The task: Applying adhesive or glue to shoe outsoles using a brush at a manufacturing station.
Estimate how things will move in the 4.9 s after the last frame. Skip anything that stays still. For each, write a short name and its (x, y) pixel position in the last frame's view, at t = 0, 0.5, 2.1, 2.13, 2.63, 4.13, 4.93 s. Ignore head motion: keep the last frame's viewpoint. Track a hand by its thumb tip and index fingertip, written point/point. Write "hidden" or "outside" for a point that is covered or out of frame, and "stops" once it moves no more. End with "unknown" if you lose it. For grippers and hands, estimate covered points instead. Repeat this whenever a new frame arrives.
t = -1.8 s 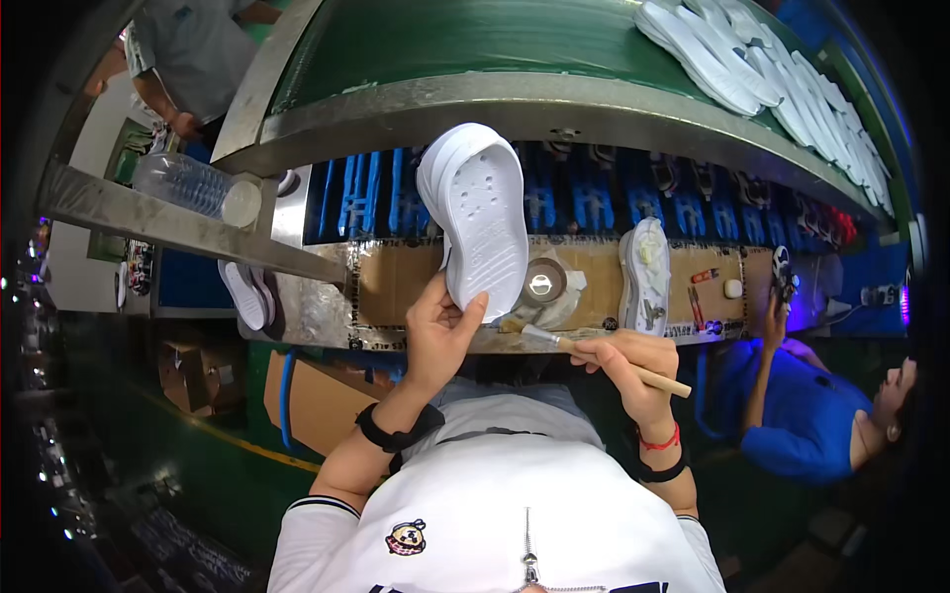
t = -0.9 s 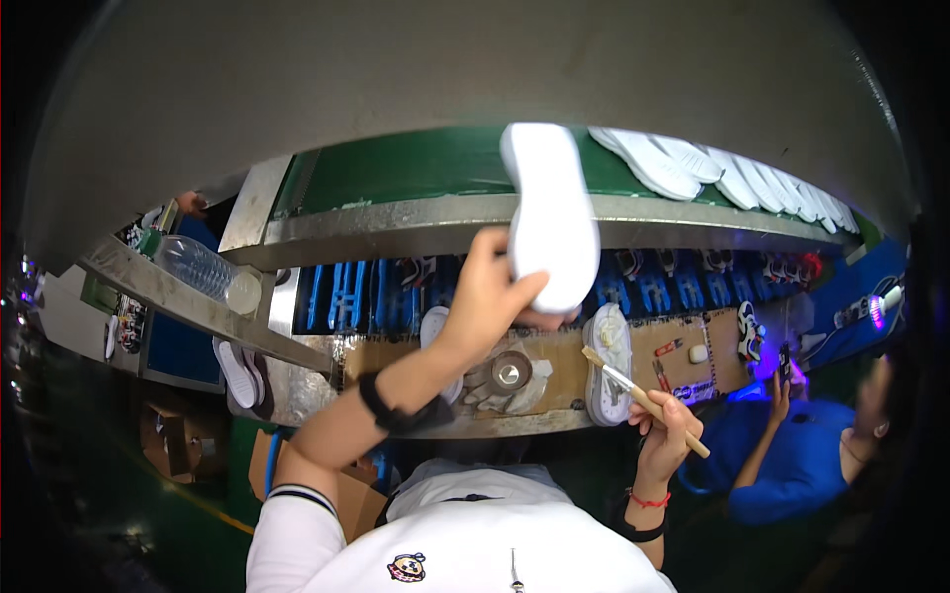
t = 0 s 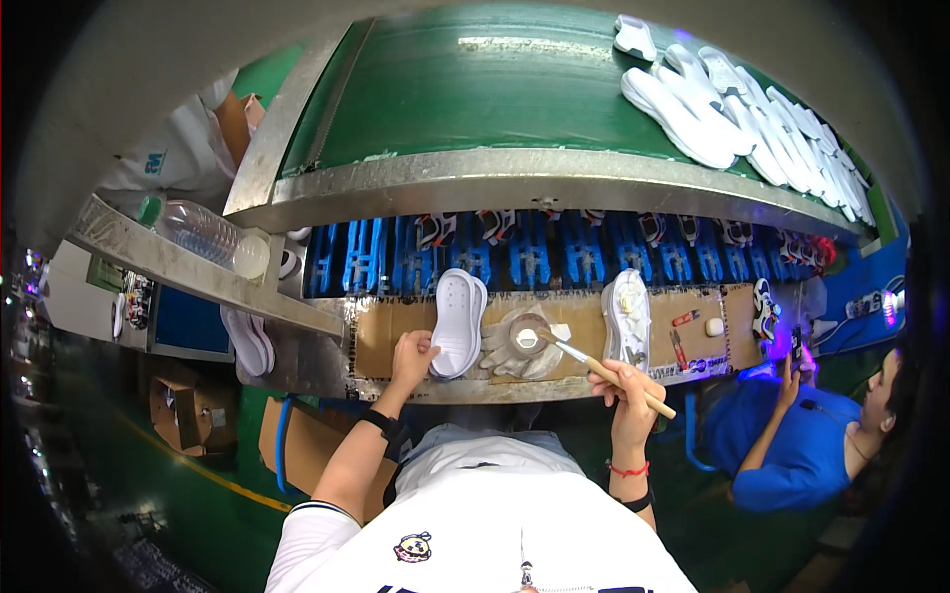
wooden-handled glue brush: (601, 371) (573, 384) (583, 381) (607, 377) (628, 364) (548, 356) (549, 353)
white shoe outsole: (453, 322) (442, 315) (489, 258) (501, 248) (590, 86) stops
white shoe outsole: (243, 339) (243, 339) (243, 339) (243, 339) (243, 339) (328, 340) (339, 316)
left hand: (438, 349)/(429, 339) (418, 350)/(422, 340) (472, 336)/(466, 296) (484, 325)/(480, 283) (520, 199)/(517, 183) (348, 376)/(347, 373) (334, 356)/(327, 341)
right hand: (629, 368)/(606, 361) (587, 374)/(566, 372) (602, 375)/(584, 373) (629, 376)/(608, 371) (656, 365)/(633, 355) (560, 352)/(551, 353) (540, 346)/(534, 343)

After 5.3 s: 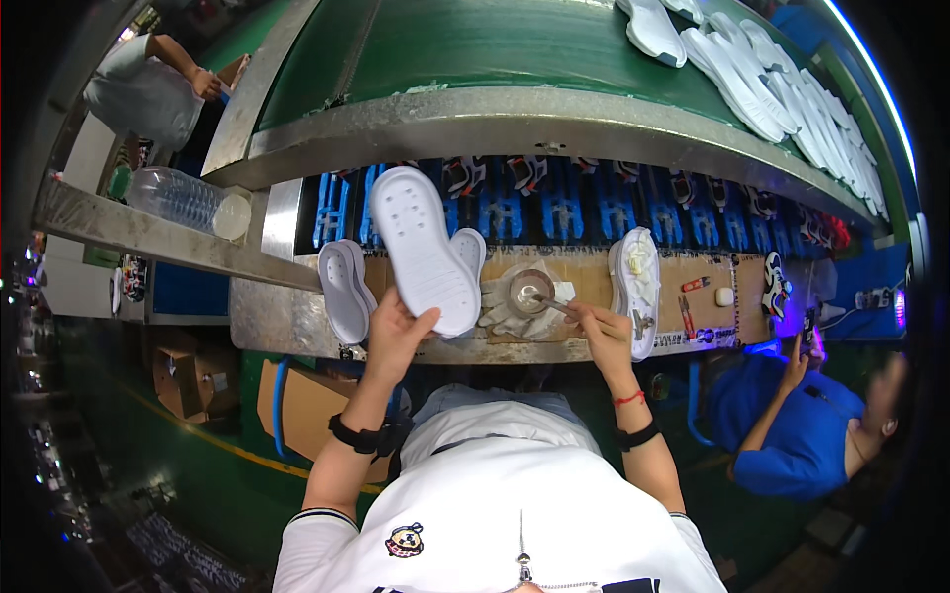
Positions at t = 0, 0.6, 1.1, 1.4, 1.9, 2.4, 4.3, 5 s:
wooden-handled glue brush: (573, 313) (587, 361) (595, 357) (594, 357) (609, 354) (609, 345) (553, 354) (572, 349)
white shoe outsole: (425, 252) (472, 231) (474, 229) (479, 228) (488, 224) (506, 214) (642, 43) (642, 43)
white shoe outsole: (344, 291) (344, 291) (344, 291) (344, 291) (344, 291) (344, 291) (434, 243) (440, 239)
left hand: (435, 312)/(422, 279) (473, 305)/(458, 268) (475, 303)/(461, 265) unknown
right hand: (582, 312)/(570, 309) (587, 348)/(570, 342) (597, 342)/(580, 339) (597, 346)/(581, 343) (612, 342)/(596, 339) (618, 340)/(602, 334) (561, 343)/(544, 339) (572, 338)/(556, 337)

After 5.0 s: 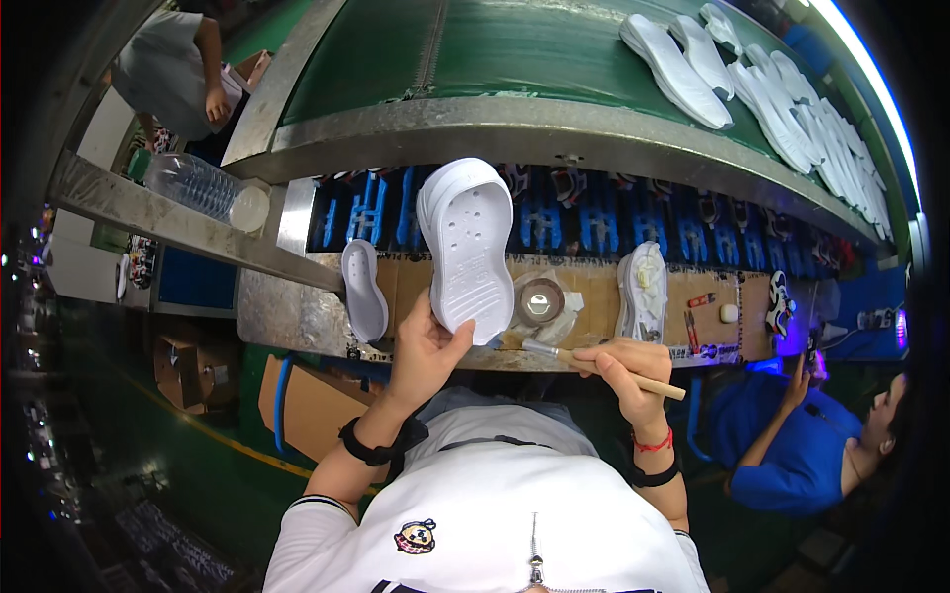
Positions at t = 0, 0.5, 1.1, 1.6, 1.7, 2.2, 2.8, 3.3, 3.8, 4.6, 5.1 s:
wooden-handled glue brush: (594, 366) (579, 366) (712, 357) (594, 335) (585, 328) (571, 323) (583, 322) (571, 363) (580, 355) (595, 345) (703, 355)
white shoe outsole: (468, 251) (465, 247) (624, 105) (625, 54) stops
white shoe outsole: (484, 269) (484, 269) (484, 269) (484, 269) (467, 281) (467, 284) (443, 251) (460, 226) (460, 226) (478, 224) (694, 94)
left hand: (472, 321)/(457, 282) (471, 318)/(458, 280) (610, 172)/(585, 137) (454, 302)/(445, 290) (445, 314)/(436, 304) (442, 307)/(439, 303) (458, 316)/(452, 284) (475, 308)/(460, 269) (473, 303)/(460, 268) (484, 299)/(470, 260) (673, 97)/(663, 79)
right hand: (594, 356)/(578, 354) (584, 358)/(568, 356) (733, 371)/(713, 350) (602, 328)/(591, 323) (586, 322)/(577, 318) (566, 316)/(560, 313) (589, 318)/(578, 315) (578, 351)/(564, 346) (585, 344)/(572, 341) (597, 335)/(584, 332) (731, 364)/(711, 347)

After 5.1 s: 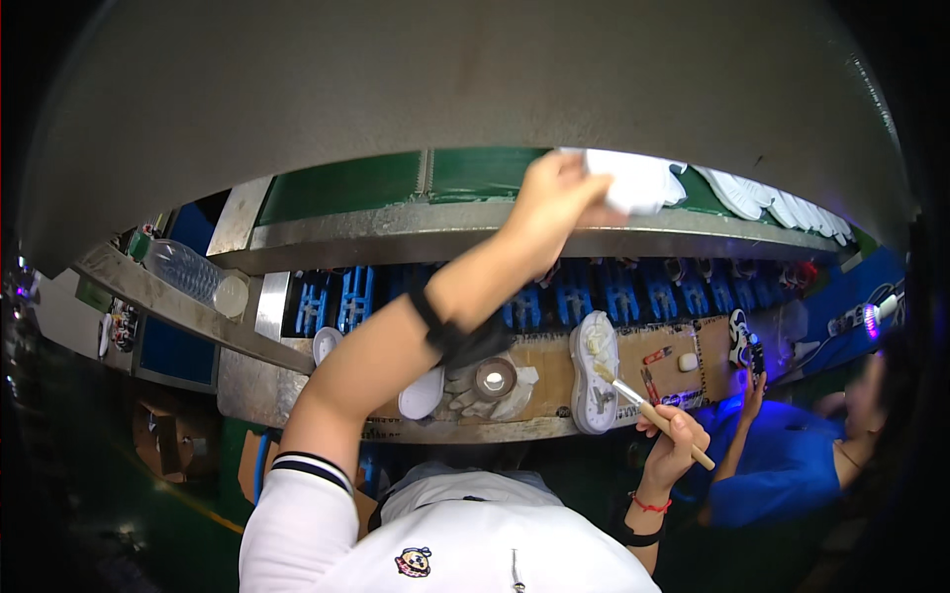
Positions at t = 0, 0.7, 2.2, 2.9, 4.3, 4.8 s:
wooden-handled glue brush: (652, 415) (567, 426) (505, 430) (497, 430) (545, 412) (497, 424)
white shoe outsole: (626, 181) (584, 98) stops
white shoe outsole: (327, 344) (336, 372) (390, 337) (393, 335) (526, 153) (526, 153)
white shoe outsole: hidden hidden (323, 374) (323, 374) (327, 375) (364, 337)
left hand: (605, 190)/(598, 169) (336, 408)/(318, 401) (400, 404)/(379, 375) (402, 403)/(381, 372) (327, 405)/(314, 404) (379, 391)/(371, 365)
right hand: (680, 419)/(659, 406) (585, 419)/(566, 418) (501, 419)/(488, 418) (499, 419)/(485, 418) (568, 403)/(548, 401) (506, 410)/(491, 409)

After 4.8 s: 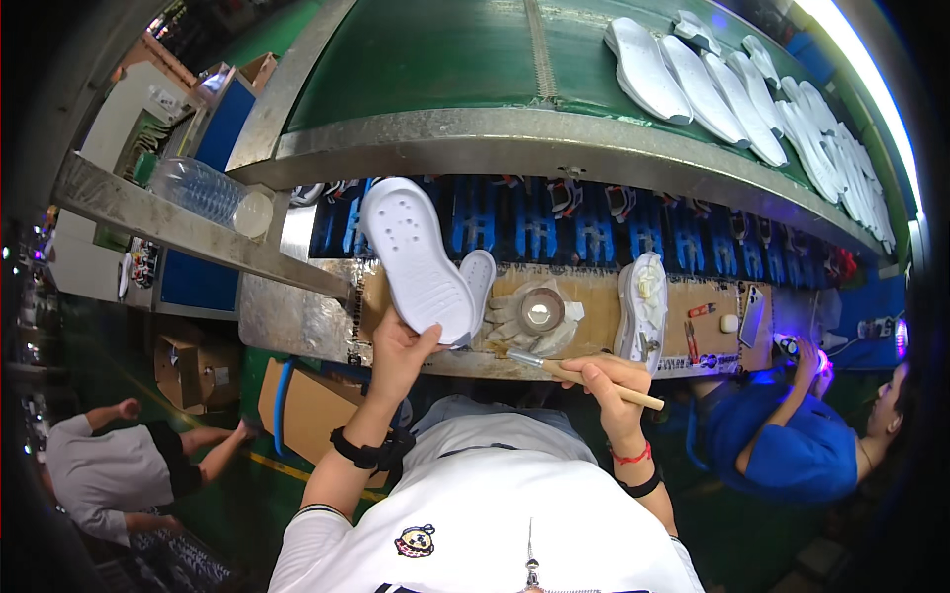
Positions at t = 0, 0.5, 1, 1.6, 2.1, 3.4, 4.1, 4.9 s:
wooden-handled glue brush: (576, 378) (560, 373) (579, 368) (575, 375) (598, 368) (569, 328) (576, 366) (582, 362)
white shoe outsole: (419, 262) (456, 253) (465, 255) (462, 254) (503, 234) (600, 67) stops
white shoe outsole: (477, 282) hidden hidden hidden hidden (450, 282) (465, 238) (473, 239)
left hand: (436, 327)/(427, 296) (464, 333)/(455, 306) (466, 333)/(457, 304) (465, 328)/(456, 300) (496, 309)/(485, 276) (442, 329)/(444, 308) (477, 309)/(471, 286) (481, 311)/(476, 288)
right hand: (588, 363)/(571, 360) (572, 365)/(557, 363) (585, 362)/(570, 359) (578, 362)/(562, 359) (622, 357)/(606, 351) (562, 321)/(558, 321) (585, 353)/(571, 347) (584, 347)/(569, 345)

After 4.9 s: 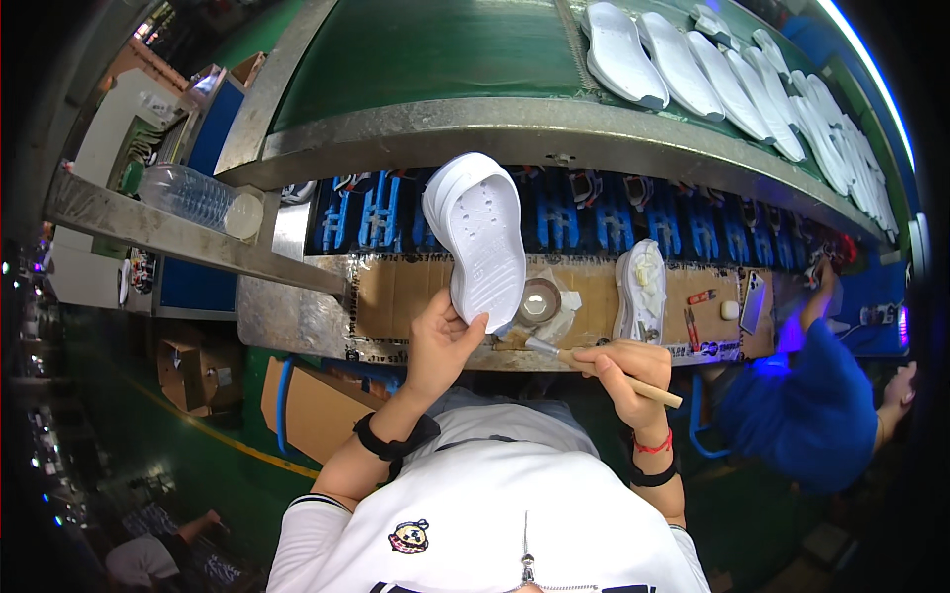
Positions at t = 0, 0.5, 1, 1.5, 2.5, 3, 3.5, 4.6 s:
wooden-handled glue brush: (595, 369) (593, 370) (600, 365) (715, 365) (675, 344) (616, 312) (581, 310) (561, 322)
white shoe outsole: (478, 243) (488, 242) (496, 234) (677, 145) hidden hidden hidden hidden
left hand: (485, 315)/(478, 291) (491, 320)/(483, 286) (497, 311)/(491, 280) (663, 170)/(643, 146) (635, 53)/(635, 52) (458, 297)/(445, 311) (405, 391)/(395, 405) (424, 382)/(412, 383)
right hand: (597, 353)/(581, 352) (598, 357)/(583, 354) (605, 353)/(589, 349) (742, 380)/(719, 359) (699, 345)/(675, 335) (625, 301)/(605, 294) (580, 297)/(564, 291) (557, 316)/(545, 310)

